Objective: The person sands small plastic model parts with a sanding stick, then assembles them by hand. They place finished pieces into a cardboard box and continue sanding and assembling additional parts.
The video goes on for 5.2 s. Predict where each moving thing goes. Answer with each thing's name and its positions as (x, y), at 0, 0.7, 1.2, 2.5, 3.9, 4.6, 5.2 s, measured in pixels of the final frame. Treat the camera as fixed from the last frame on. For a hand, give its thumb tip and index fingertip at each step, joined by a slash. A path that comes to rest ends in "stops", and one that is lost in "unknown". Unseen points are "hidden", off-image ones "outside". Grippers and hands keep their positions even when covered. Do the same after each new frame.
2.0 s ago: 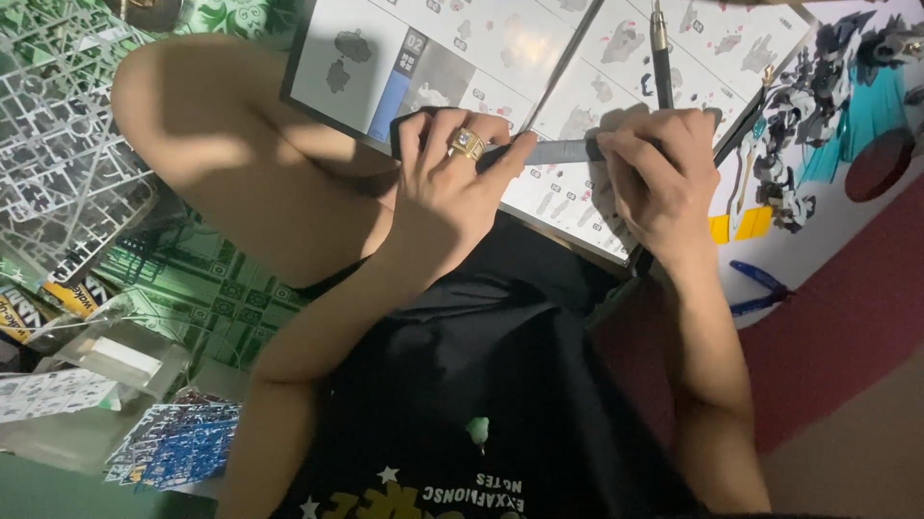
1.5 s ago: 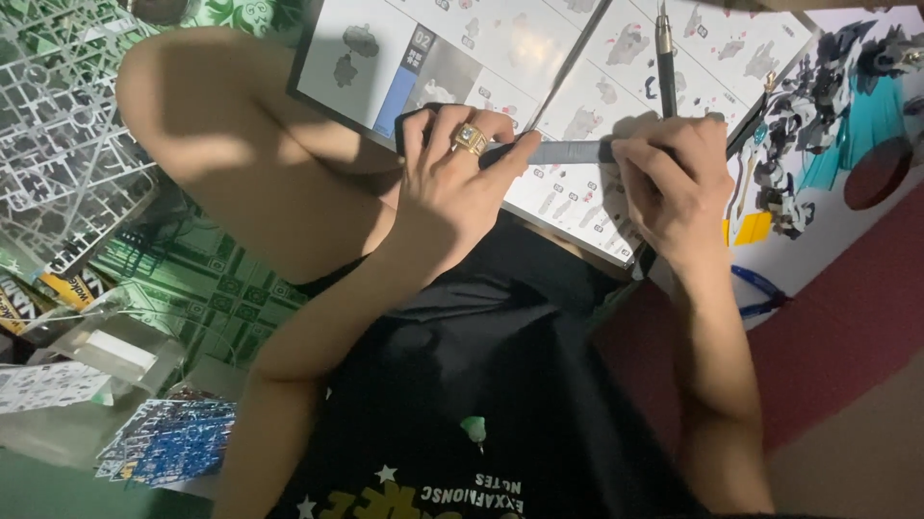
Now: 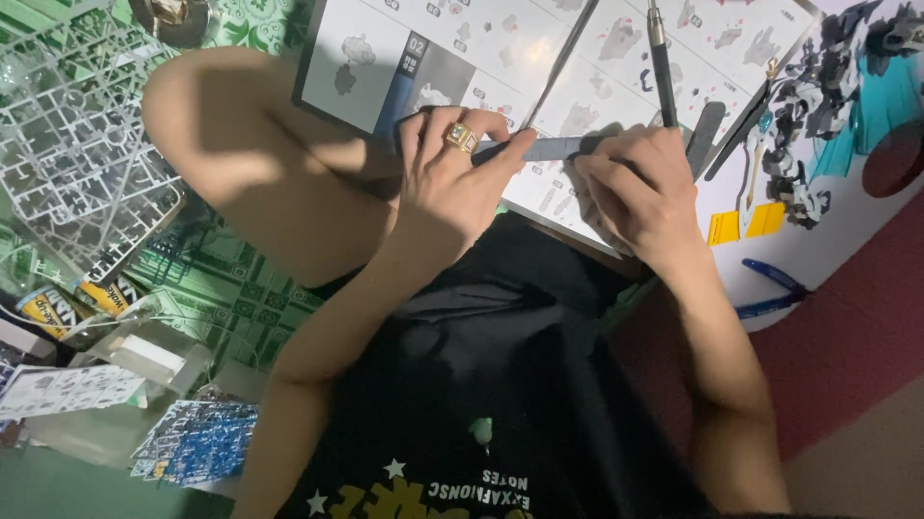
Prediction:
gray sanding stick: (546, 148) (542, 149) (539, 148) (537, 150) (564, 140) stops
left hand: (523, 155)/(541, 133) (521, 154)/(536, 133) (520, 154)/(538, 134) (522, 152)/(534, 135) (654, 320)/(674, 316) (628, 317)/(654, 338) (621, 366)/(601, 330)
right hand: (585, 158)/(569, 163) (573, 155)/(557, 160) (575, 155)/(560, 160) (563, 156)/(551, 163) (656, 307)/(643, 309) (637, 310)/(650, 311) (663, 321)/(657, 309)

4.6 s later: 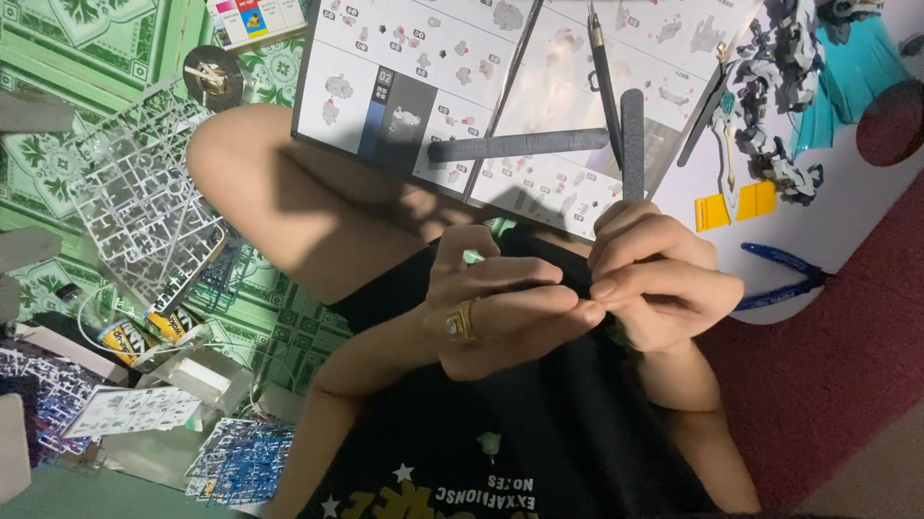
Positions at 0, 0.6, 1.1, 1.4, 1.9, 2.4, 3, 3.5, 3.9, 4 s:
gray sanding stick: (518, 144) (518, 144) (518, 144) (518, 144) (518, 144) (518, 144) (531, 176) (487, 190) outside outside
small blue model part: (593, 298) (612, 302) (611, 288) (605, 306) (621, 338) (626, 322) hidden hidden hidden hidden
left hand: (587, 303)/(598, 316) (558, 341)/(553, 315) (614, 299)/(607, 294) (608, 312)/(608, 313) (612, 354)/(624, 363) (606, 331)/(631, 342) (524, 195)/(519, 165) (471, 210)/(470, 177) outside outside
right hand: (587, 293)/(601, 293) (616, 302)/(613, 292) (613, 292)/(629, 282) (612, 302)/(629, 292) (626, 314)/(633, 319) (629, 306)/(642, 311) (607, 195)/(607, 195) (627, 209)/(624, 216) (596, 226)/(588, 207) (588, 230)/(580, 209)

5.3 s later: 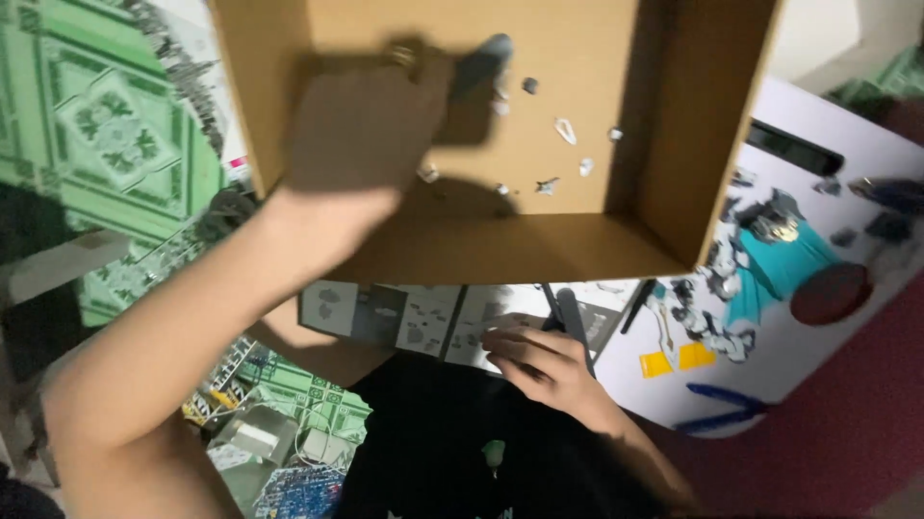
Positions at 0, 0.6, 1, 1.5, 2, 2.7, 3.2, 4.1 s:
gray sanding stick: (459, 78) (444, 197) hidden hidden hidden hidden hidden hidden
small blue model part: hidden hidden (566, 369) (598, 361) (581, 421) (574, 430) (577, 430) (574, 438)
small dark ring-shaped model part: (530, 85) (546, 209) (556, 284) (566, 355) (574, 418) (574, 408) (576, 412) (576, 420)
left hand: (401, 77)/(407, 39) (484, 225)/(466, 228) (557, 305)/(552, 271) (573, 380)/(575, 359) (575, 449)/(575, 436) (564, 454)/(567, 438) (556, 449)/(565, 444) (555, 460)/(562, 464)
right hand: (493, 360)/(491, 351) (513, 389)/(514, 380) (565, 370)/(567, 363) (592, 366)/(605, 348) (579, 413)/(594, 397) (575, 416)/(587, 404) (581, 424)/(594, 405) (577, 430)/(590, 412)

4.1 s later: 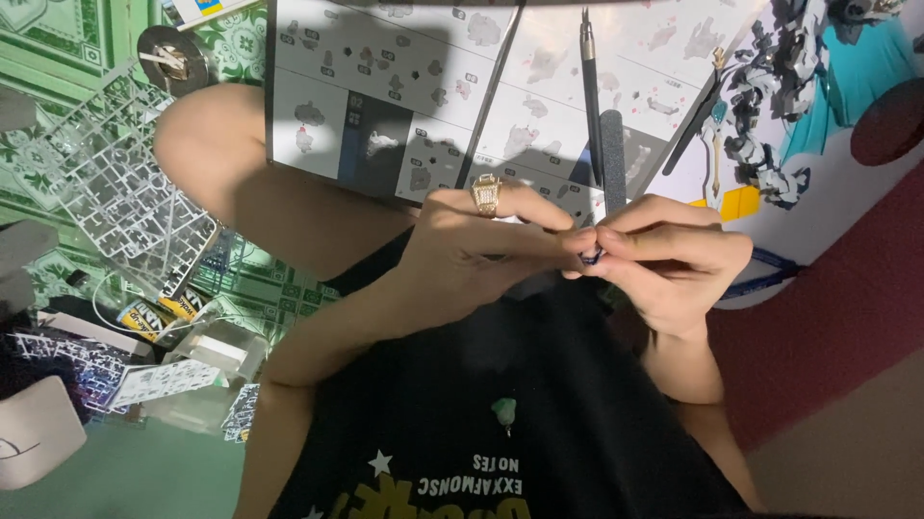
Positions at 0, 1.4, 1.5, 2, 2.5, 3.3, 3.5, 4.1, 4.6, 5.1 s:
small blue model part: (592, 255) (602, 266) (606, 272) (600, 283) (595, 269) (595, 269) (593, 270) (589, 218) (614, 216) (665, 198)
small dark ring-shaped model part: (588, 257) hidden hidden hidden hidden hidden hidden (559, 232) (556, 222) (539, 104)
left hand: (572, 271)/(590, 253) (581, 276)/(601, 258) (585, 287)/(596, 270) (585, 294)/(598, 288) (572, 279)/(592, 276) (575, 276)/(584, 269) (579, 268)/(590, 260) (566, 234)/(563, 200) (552, 225)/(552, 208) (529, 108)/(531, 83)
right hand: (588, 268)/(608, 239) (597, 265)/(619, 249) (603, 267)/(624, 249) (603, 278)/(615, 258) (596, 263)/(612, 248) (596, 260)/(615, 250) (595, 263)/(615, 249) (581, 210)/(589, 205) (609, 221)/(617, 210) (668, 209)/(680, 194)

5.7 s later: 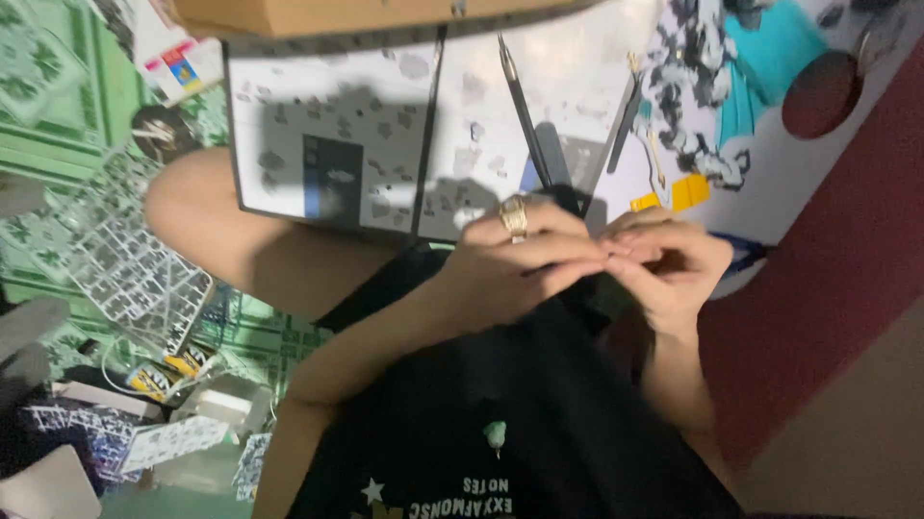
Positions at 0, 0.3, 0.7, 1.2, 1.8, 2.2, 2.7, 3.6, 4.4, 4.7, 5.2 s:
gray sanding stick: hidden outside outside outside outside outside outside (398, 197) (392, 200) (395, 199) (401, 201)
small blue model part: (608, 254) hidden hidden hidden hidden hidden (584, 253) hidden hidden hidden hidden
left hand: (596, 263)/(604, 257) (564, 280)/(574, 275) (533, 283)/(533, 276) (485, 190)/(477, 168) (482, 191)/(476, 142) outside unknown
right hand: (613, 260)/(626, 239) (578, 267)/(568, 260) (547, 267)/(541, 285) (660, 212)/(648, 204) (569, 192)/(572, 180) (554, 204)/(545, 204) (585, 258)/(569, 263) (495, 163)/(498, 159) (507, 161)/(510, 150) (486, 178)/(498, 159) (508, 157)/(508, 154)

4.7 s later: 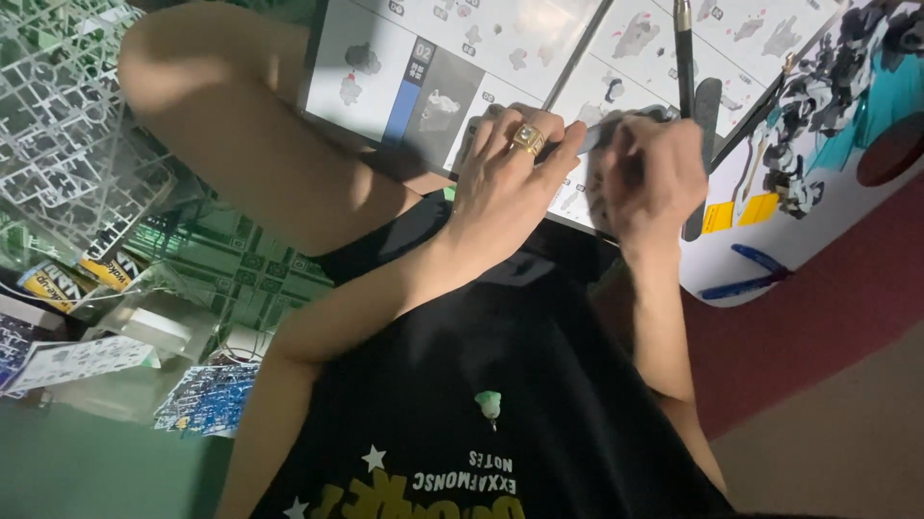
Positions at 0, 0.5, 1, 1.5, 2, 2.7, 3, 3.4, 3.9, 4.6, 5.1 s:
small blue model part: hidden hidden hidden hidden hidden (667, 145) (646, 138) hidden hidden hidden hidden
left hand: (580, 151)/(584, 131) (581, 154)/(586, 132) (579, 158)/(586, 133) (582, 156)/(586, 132) (575, 154)/(583, 129) (580, 155)/(587, 147) stops
right hand: (607, 142)/(615, 124) (627, 126)/(628, 122) (615, 139)/(613, 133) (623, 137)/(617, 131) (581, 159)/(587, 145) (661, 146)/(657, 145) (650, 142)/(643, 141) (617, 145)/(621, 139) (637, 143)/(636, 136) (619, 138)/(619, 135) (621, 146)/(624, 140)

